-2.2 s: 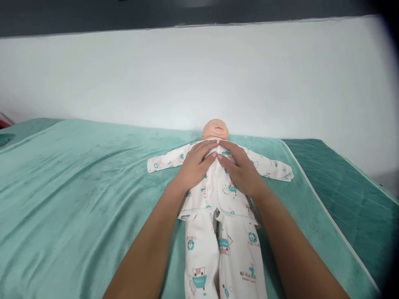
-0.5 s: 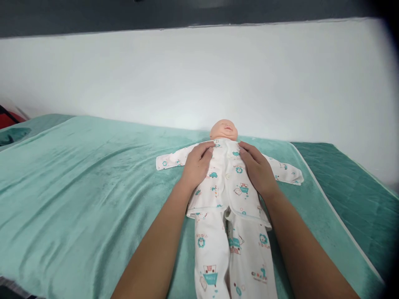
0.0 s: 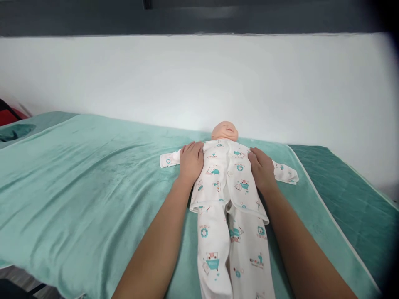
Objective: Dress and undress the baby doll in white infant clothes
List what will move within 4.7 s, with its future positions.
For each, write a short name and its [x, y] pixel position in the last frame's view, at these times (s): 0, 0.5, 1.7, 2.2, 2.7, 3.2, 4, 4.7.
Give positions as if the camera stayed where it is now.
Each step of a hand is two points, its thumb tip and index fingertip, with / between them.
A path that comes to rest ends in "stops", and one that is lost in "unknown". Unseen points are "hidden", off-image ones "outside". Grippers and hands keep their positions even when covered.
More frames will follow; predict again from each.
left hand: [200, 150]/[205, 144] [179, 168]/[182, 154] [157, 165]/[162, 151] [159, 166]/[162, 159] [161, 165]/[162, 160] [159, 166]/[157, 156] [161, 176]/[155, 165] [161, 189]/[157, 175]
right hand: [250, 153]/[248, 149] [270, 171]/[275, 161] [281, 180]/[288, 172] [282, 180]/[289, 171] [283, 179]/[289, 171] [283, 180]/[289, 172] [285, 181]/[292, 172] outside

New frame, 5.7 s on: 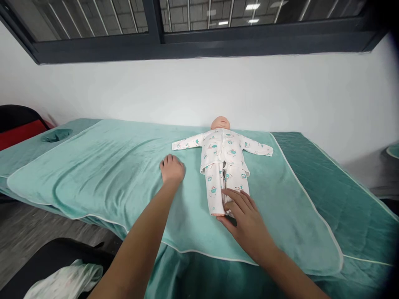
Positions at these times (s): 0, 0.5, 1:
right hand: [221, 213]/[225, 212] [236, 215]/[240, 201] [247, 213]/[248, 212]

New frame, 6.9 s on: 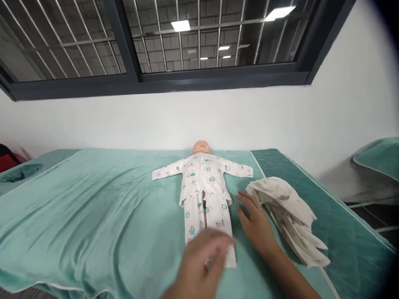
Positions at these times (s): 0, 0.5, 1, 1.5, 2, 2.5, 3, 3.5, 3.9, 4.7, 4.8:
left hand: [215, 224]/[228, 224] [200, 153]/[204, 152] [199, 154]/[203, 152] [199, 154]/[205, 152] [198, 156]/[206, 153] [198, 155]/[203, 152] [199, 155]/[203, 154] [198, 155]/[204, 153] [199, 155]/[204, 155] [198, 164]/[202, 161] [198, 164]/[202, 162]
right hand: [240, 205]/[236, 197] [205, 158]/[203, 154] [205, 159]/[202, 155] [204, 160]/[201, 156] [204, 160]/[201, 155] [204, 160]/[202, 153] [204, 159]/[201, 155] [204, 159]/[201, 155] [206, 159]/[205, 156] [206, 165]/[202, 165] [206, 165]/[202, 165]

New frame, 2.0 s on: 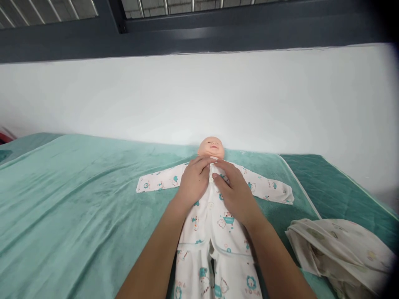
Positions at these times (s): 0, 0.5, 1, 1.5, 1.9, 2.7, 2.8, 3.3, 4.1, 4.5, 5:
left hand: [207, 165]/[220, 161] [208, 164]/[216, 159] [208, 163]/[216, 162] [208, 164]/[217, 160] [209, 164]/[218, 164] [207, 183]/[214, 178] [208, 183]/[214, 179] [211, 184]/[212, 182] [214, 199]/[213, 203] [215, 210]/[211, 210] [212, 212]/[210, 212]
right hand: [217, 174]/[213, 164] [216, 174]/[214, 160] [217, 174]/[212, 163] [217, 174]/[212, 163] [220, 173]/[218, 165] [222, 189]/[215, 185] [222, 189]/[214, 185] [218, 192]/[208, 187] [225, 190]/[222, 195] [218, 209]/[216, 210] [217, 212]/[217, 213]

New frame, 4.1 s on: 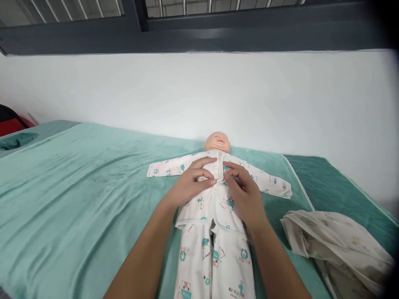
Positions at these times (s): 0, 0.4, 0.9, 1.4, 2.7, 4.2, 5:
white infant shirt with teal prints: [214, 189] [215, 189] [215, 189] [215, 189] [217, 189] [224, 196] [247, 206]
left hand: [218, 181]/[216, 186] [217, 191]/[214, 191] [215, 193]/[213, 193] [214, 192]/[213, 193] [216, 193]/[218, 191] [192, 164]/[192, 166] [193, 164]/[198, 155]
right hand: [228, 176]/[225, 180] [220, 191]/[219, 191] [219, 193]/[219, 193] [218, 192]/[218, 194] [221, 187]/[219, 180] [225, 167]/[225, 167] [240, 166]/[237, 160]

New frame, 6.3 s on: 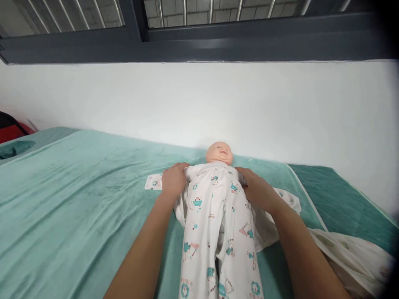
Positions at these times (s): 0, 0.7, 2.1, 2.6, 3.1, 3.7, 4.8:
white infant shirt with teal prints: [259, 218] [182, 202] [196, 205] [192, 203] [185, 201] [258, 211] [259, 210]
baby doll: [218, 190] [217, 194] [236, 198] [226, 198] [218, 191] [220, 190] [213, 186]
left hand: [181, 170]/[190, 166] [181, 170]/[183, 167] [171, 176]/[175, 171] [187, 176]/[188, 172] [181, 175]/[183, 169] [231, 171]/[237, 169] [249, 186]/[252, 180]
right hand: [245, 186]/[233, 170] [199, 178]/[192, 175] [207, 169]/[200, 166] [203, 172]/[200, 168] [249, 188]/[248, 174] [266, 188]/[261, 177] [267, 187]/[263, 181]

